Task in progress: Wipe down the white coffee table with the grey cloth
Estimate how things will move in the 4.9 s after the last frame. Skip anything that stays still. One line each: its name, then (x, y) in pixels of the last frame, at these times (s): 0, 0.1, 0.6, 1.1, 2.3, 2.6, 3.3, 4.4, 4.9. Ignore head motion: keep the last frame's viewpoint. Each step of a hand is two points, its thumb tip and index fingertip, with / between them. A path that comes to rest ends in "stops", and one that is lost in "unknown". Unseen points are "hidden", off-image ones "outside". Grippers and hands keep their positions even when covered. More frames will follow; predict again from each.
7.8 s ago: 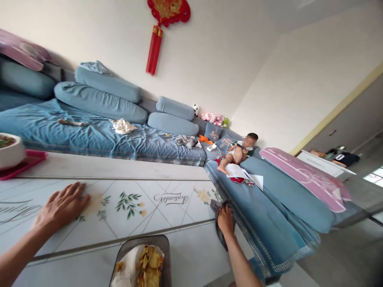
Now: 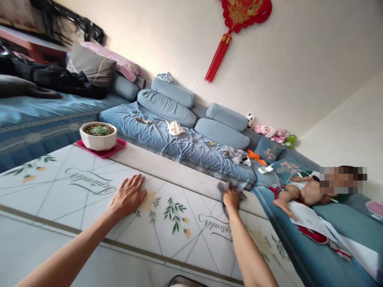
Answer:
grey cloth: (230, 195) (201, 180) (243, 212) (161, 183) (170, 190) (174, 185) (191, 176) (164, 193) (168, 196)
right hand: (222, 184)/(223, 187) (196, 177)/(196, 176) (237, 207)/(236, 205) (158, 187)/(156, 178) (172, 189)/(169, 183) (174, 185)/(171, 179) (185, 177)/(182, 172) (169, 189)/(166, 182) (172, 200)/(168, 191)

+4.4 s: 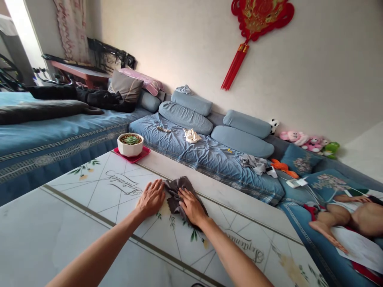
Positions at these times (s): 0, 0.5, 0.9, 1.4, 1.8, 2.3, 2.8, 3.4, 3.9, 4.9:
grey cloth: (183, 199) (187, 201) (318, 286) (250, 244) (218, 220) (220, 224) (221, 222) (223, 223) (220, 207) (210, 216)
right hand: (187, 195)/(184, 187) (190, 206)/(186, 197) (292, 264)/(293, 267) (251, 251)/(245, 239) (217, 222)/(216, 213) (216, 222)/(215, 211) (218, 224)/(216, 213) (221, 224)/(219, 213) (217, 205)/(215, 207) (217, 232)/(212, 225)

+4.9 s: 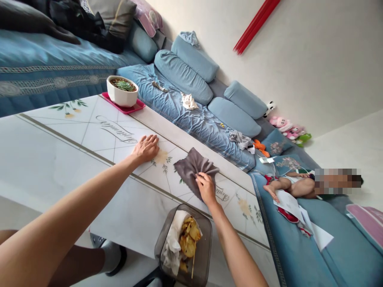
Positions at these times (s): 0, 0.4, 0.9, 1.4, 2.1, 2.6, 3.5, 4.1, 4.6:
grey cloth: (196, 171) (200, 172) (202, 175) (197, 182) (216, 180) (216, 183) (190, 172) (253, 225) (220, 191)
right hand: (200, 182)/(196, 178) (200, 174)/(198, 177) (198, 174)/(199, 178) (197, 179)/(197, 183) (213, 181)/(213, 185) (213, 181)/(212, 185) (184, 171)/(186, 175) (257, 222)/(253, 225) (216, 187)/(216, 192)

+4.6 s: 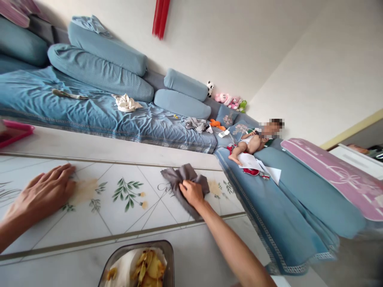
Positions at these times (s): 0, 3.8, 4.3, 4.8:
grey cloth: (186, 186) (218, 185) (198, 200) (210, 168)
right hand: (181, 184)/(183, 189) (217, 183)/(218, 188) (194, 199)/(196, 207) (201, 162)/(201, 167)

